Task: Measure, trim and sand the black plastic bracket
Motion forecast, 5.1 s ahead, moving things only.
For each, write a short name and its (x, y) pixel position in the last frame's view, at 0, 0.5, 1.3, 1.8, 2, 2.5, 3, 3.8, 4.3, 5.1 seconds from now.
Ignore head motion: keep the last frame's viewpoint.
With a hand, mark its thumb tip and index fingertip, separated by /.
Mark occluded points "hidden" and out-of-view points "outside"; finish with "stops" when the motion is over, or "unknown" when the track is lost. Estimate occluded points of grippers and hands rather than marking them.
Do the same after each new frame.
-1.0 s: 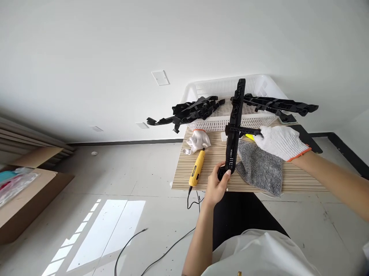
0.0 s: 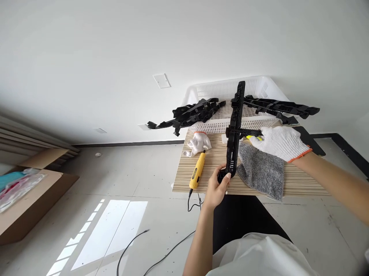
black caliper: (251, 133) (250, 134) (251, 133) (250, 133) (251, 136) (249, 152) stops
left hand: (229, 173)/(227, 167) (230, 173)/(227, 167) (230, 173)/(227, 167) (229, 173)/(222, 172) stops
right hand: (253, 136)/(265, 136) (249, 138)/(263, 136) (255, 136)/(266, 136) (255, 138)/(266, 139) (255, 140)/(269, 142) (255, 154)/(269, 155) (251, 156)/(262, 154) (255, 151)/(263, 148) (256, 151)/(266, 150) (253, 154)/(265, 151)

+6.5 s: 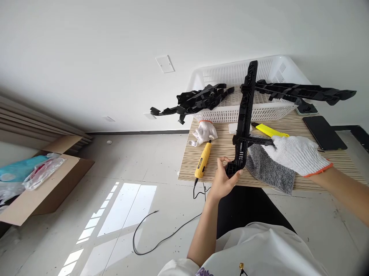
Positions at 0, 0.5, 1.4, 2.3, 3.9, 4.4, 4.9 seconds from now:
black caliper: (261, 141) (261, 141) (261, 143) (260, 151) stops
right hand: (266, 144)/(279, 146) (259, 146)/(275, 143) (267, 145)/(279, 147) (266, 153)/(273, 151) (264, 154)/(277, 155) unknown

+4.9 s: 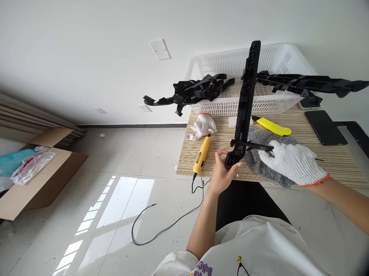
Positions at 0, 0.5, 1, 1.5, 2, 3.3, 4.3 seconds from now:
long black plastic bracket: (245, 106) (245, 105) (247, 114) (249, 112) (260, 110) (247, 112) (254, 109)
black caliper: (261, 147) (260, 147) (256, 148) (257, 145) (267, 132) (261, 121) (268, 122)
left hand: (241, 162)/(227, 157) (241, 162)/(227, 156) (242, 161)/(231, 157) (242, 155)/(232, 148) (244, 154)/(238, 150) (235, 154)/(232, 149) (239, 159)/(236, 154)
right hand: (264, 150)/(275, 152) (264, 149)/(278, 153) (260, 150)/(265, 153) (261, 148)/(266, 149) (272, 140)/(276, 140) (260, 126)/(270, 124) (273, 125)/(282, 126)

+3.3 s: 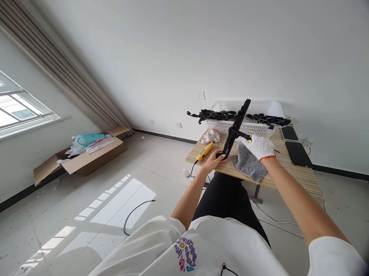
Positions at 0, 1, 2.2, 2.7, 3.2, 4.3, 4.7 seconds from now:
long black plastic bracket: (235, 129) (241, 129) (221, 152) (220, 151) (220, 149) (220, 150) (224, 157)
black caliper: (244, 136) (251, 139) (234, 145) (234, 148) hidden (235, 149) (242, 154)
left hand: (225, 154)/(224, 152) (226, 155)/(226, 155) (224, 157)/(224, 154) (223, 154)/(222, 154) (222, 154)/(221, 153) (222, 155)/(222, 154) (224, 160)/(225, 161)
right hand: (242, 138)/(252, 141) (251, 140)/(261, 144) (237, 148)/(241, 151) (235, 148)/(243, 148) unknown

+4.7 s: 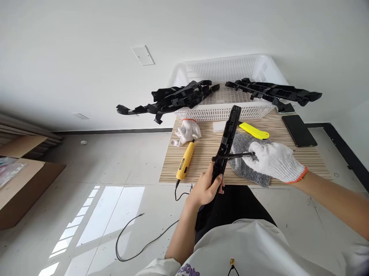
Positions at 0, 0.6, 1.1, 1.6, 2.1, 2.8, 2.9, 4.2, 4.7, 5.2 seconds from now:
long black plastic bracket: (219, 166) (221, 177) (219, 177) (211, 173) (211, 157) (214, 156) (214, 157) (213, 158) stops
black caliper: (242, 155) (253, 137) (252, 138) (255, 131) (242, 146) (244, 142) (240, 142) (234, 140) (232, 142) (236, 138)
left hand: (221, 173)/(221, 172) (224, 185)/(225, 182) (223, 187)/(226, 181) (215, 181)/(216, 176) (215, 162)/(215, 161) (217, 162)/(217, 162) (217, 162)/(217, 163) (217, 164)/(216, 163) (217, 164)/(217, 163) (220, 166)/(220, 157)
right hand: (245, 153)/(256, 152) (257, 139)/(263, 124) (255, 142)/(262, 133) (252, 139)/(261, 132) (244, 148)/(252, 148) (242, 144)/(251, 140) (239, 143)/(248, 139) (240, 140)/(243, 137) (237, 142)/(241, 141) unknown

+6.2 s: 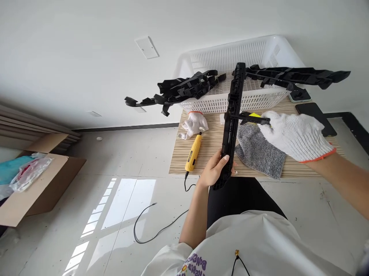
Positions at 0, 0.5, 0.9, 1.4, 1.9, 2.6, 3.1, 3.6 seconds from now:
black caliper: (257, 120) (252, 118) (252, 120) (254, 121) (252, 121) (254, 119) (253, 120) (337, 70)
right hand: (263, 123)/(269, 118) (254, 122)/(263, 108) (260, 124)/(262, 109) (258, 122)/(266, 114) (250, 125)/(264, 117) (257, 120)/(265, 115) (257, 122)/(263, 119) (281, 103)/(277, 100)

